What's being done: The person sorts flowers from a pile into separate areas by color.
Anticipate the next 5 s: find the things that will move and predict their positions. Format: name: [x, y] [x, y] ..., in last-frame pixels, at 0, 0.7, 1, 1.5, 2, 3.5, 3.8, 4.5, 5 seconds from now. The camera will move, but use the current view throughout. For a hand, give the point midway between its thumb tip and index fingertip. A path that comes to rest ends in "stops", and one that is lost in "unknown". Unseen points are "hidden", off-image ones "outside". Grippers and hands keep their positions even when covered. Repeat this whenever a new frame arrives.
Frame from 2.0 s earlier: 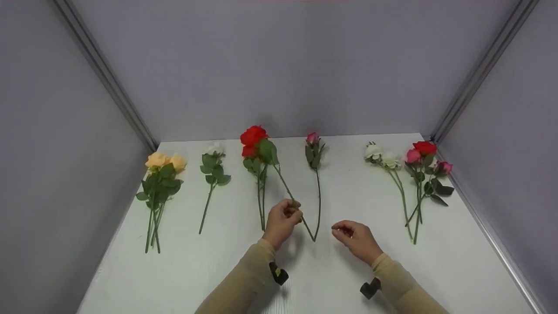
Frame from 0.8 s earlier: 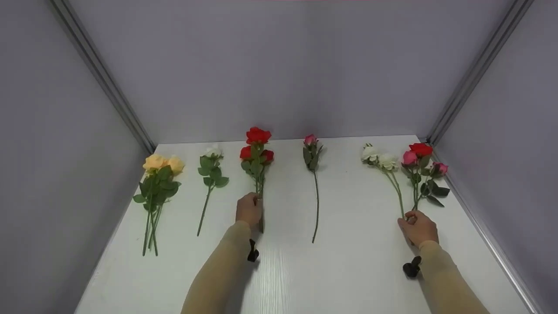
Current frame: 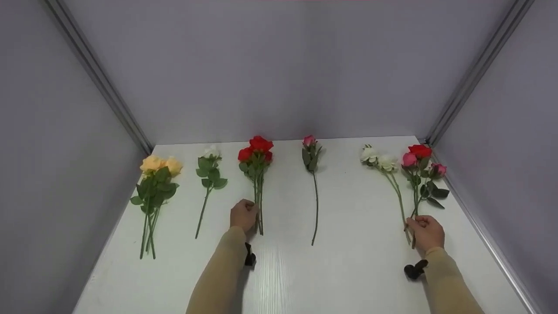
pink rose with bare stem: [414, 185] [414, 185] [414, 185] [411, 184] [410, 182] [406, 182] [404, 185] [393, 190] [438, 177]
pink rose with dark leaves: [427, 191] [427, 191] [427, 191] [427, 191] [427, 191] [429, 197] [428, 203] [412, 210] [414, 207]
red rose: [418, 182] [418, 182] [418, 182] [411, 183] [405, 180] [400, 180] [399, 181] [392, 182] [389, 183]
left hand: [254, 205] [254, 206] [254, 206] [254, 206] [254, 206] [255, 207] [251, 205] [263, 204] [279, 209]
right hand: [409, 218] [413, 223] [416, 221] [418, 220] [420, 219] [416, 227] [414, 231] [391, 229] [409, 219]

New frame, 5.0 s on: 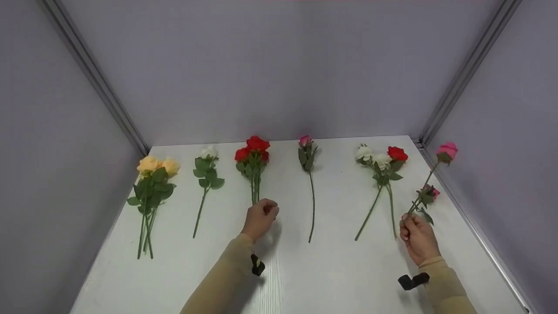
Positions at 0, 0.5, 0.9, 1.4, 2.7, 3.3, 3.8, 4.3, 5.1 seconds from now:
pink rose with bare stem: [430, 176] [390, 173] [340, 168] [318, 171] [303, 184] stops
pink rose with dark leaves: [421, 205] [421, 205] [421, 205] [421, 205] [421, 205] [421, 205] [421, 205] [416, 205] [408, 204]
left hand: [276, 208] [288, 211] [322, 216] [323, 216] [309, 217] stops
right hand: [402, 217] [378, 219] [337, 225] [320, 228] [394, 231] [391, 232] [390, 229] unknown

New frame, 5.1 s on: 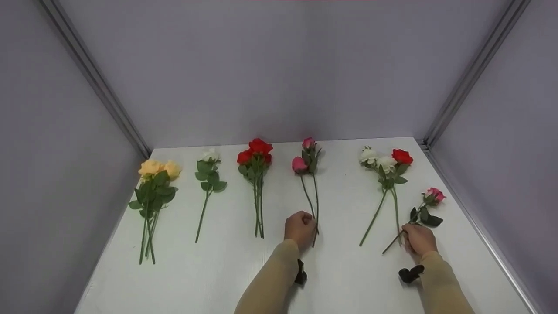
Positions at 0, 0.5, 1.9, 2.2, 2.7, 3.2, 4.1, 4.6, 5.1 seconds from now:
pink rose with dark leaves: [418, 215] [418, 209] [379, 176] [365, 172] [320, 163] [304, 170] [305, 177] stops
left hand: [312, 220] [311, 219] [352, 235] [343, 230] [321, 211] [315, 207] [313, 209] [318, 208] [311, 207]
right hand: [402, 230] [407, 225] [359, 214] [362, 217] [395, 228] [400, 231] stops

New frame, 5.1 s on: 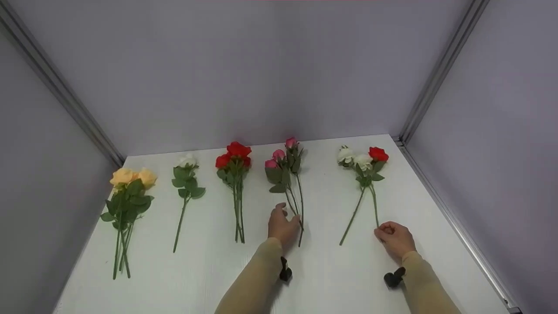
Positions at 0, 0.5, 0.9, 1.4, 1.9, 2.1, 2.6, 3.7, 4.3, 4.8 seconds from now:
red rose: [365, 183] [365, 183] [365, 183] [371, 185] [374, 177] [379, 158] [331, 134] [243, 156] [228, 161] [232, 170]
left hand: [291, 209] [290, 215] [291, 217] [291, 219] [293, 214] [300, 208] [305, 204] [275, 206] [233, 202] [233, 202]
right hand: [375, 230] [355, 228] [351, 225] [355, 225] [353, 208] [348, 204] [321, 208] [307, 234] [361, 219] [364, 220]

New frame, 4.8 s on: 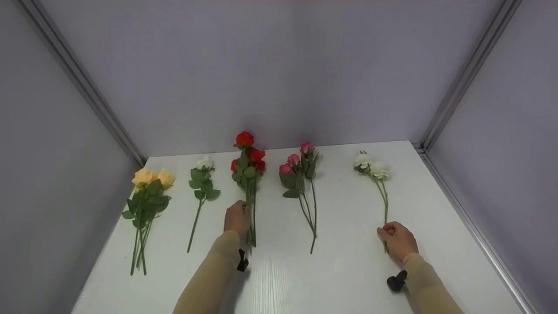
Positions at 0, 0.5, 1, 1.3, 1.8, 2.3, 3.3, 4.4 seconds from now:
white two-bloom flower sprig: [379, 184] [379, 184] [379, 184] [379, 184] [379, 184] [379, 186] [343, 188] [271, 176]
left hand: [246, 205] [247, 207] [252, 211] [251, 212] [246, 213] [244, 209] [322, 220] [292, 212]
right hand: [379, 229] [380, 231] [381, 229] [381, 231] [383, 233] [384, 232] [343, 227] [291, 232]

